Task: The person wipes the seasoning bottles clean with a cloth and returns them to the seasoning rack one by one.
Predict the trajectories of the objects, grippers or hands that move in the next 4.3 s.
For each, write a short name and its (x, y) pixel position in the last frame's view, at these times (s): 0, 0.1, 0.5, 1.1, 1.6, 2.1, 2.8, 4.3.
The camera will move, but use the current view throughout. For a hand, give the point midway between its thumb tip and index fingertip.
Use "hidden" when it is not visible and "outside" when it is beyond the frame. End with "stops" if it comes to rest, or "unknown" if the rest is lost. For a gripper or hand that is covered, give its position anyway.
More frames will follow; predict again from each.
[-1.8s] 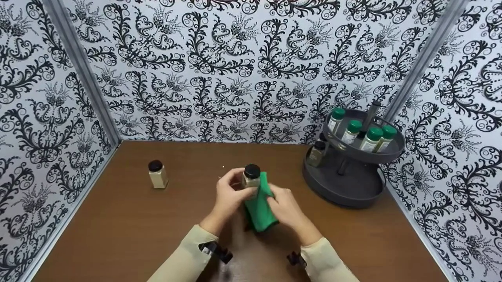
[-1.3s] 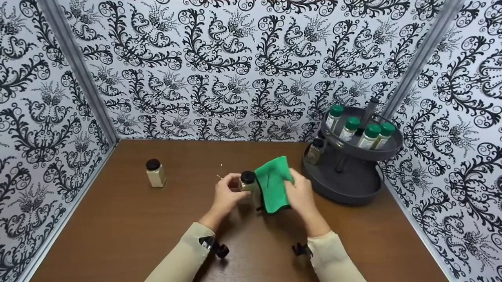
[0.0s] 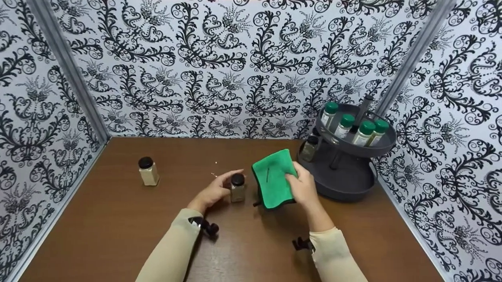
black-capped bottle of brown seasoning: (238, 189) (238, 188) (240, 195) (248, 189) (253, 181) (252, 176) (247, 171) (245, 174)
green cloth with black trim: (275, 179) (276, 178) (272, 181) (258, 181) (264, 188) (255, 202) (255, 195) (248, 210)
left hand: (238, 185) (239, 187) (242, 195) (251, 192) (256, 185) (256, 180) (250, 173) (249, 177)
right hand: (287, 171) (288, 171) (284, 172) (267, 180) (269, 180) (264, 188) (261, 186) (257, 195)

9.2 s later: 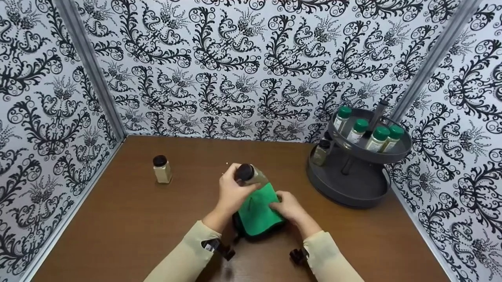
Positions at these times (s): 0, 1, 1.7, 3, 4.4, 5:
black-capped bottle of brown seasoning: (252, 175) (253, 178) (269, 179) (322, 165) (330, 168) (329, 165)
left hand: (256, 179) (258, 182) (275, 185) (324, 171) (332, 171) (327, 167)
right hand: (270, 205) (317, 179) (332, 190) (336, 194) stops

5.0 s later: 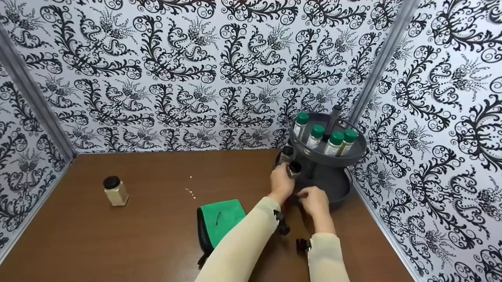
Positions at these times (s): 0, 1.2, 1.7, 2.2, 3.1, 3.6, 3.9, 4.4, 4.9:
green cloth with black trim: (220, 221) (220, 221) (220, 221) (220, 221) (220, 221) (215, 233) (213, 234) (210, 235) (204, 234)
left hand: (292, 173) (291, 188) (261, 211) (221, 211) (144, 183) (111, 189) (109, 190) (115, 192) (118, 193)
right hand: (301, 199) (300, 199) (299, 199) (300, 198) (241, 212) (240, 216) (241, 216) (237, 219) (228, 221)

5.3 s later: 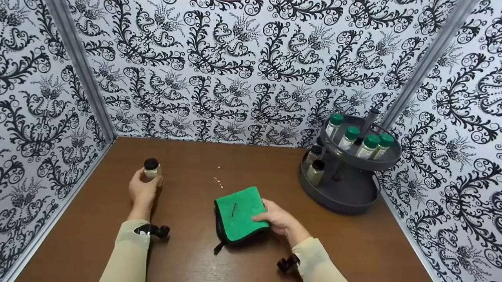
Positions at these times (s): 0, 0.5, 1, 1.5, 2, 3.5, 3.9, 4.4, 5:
black-capped bottle of pale seasoning: (152, 172) (152, 171) (154, 171) (162, 170) (213, 171) (255, 183) (255, 183) (248, 188) (251, 190)
green cloth with black trim: (241, 215) (237, 214) (240, 219) (251, 199) (268, 186) (270, 183) (267, 180) (260, 177) (256, 179)
left hand: (155, 175) (154, 174) (155, 174) (164, 171) (214, 174) (255, 186) (257, 185) (257, 189) (259, 191)
right hand: (250, 215) (249, 215) (247, 219) (258, 200) (274, 186) (267, 185) (268, 186) (273, 187) (276, 186)

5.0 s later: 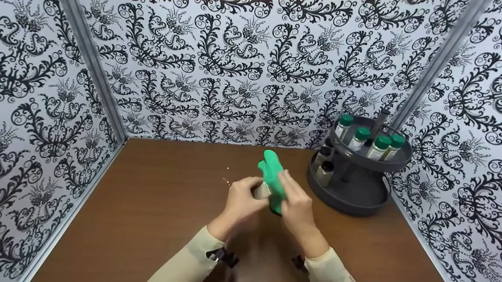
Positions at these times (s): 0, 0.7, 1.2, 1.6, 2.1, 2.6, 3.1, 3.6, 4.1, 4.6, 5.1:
green cloth with black trim: (273, 179) (278, 181) (274, 182) (272, 184) (273, 183) (275, 185) (275, 182) (273, 182) (275, 187) stops

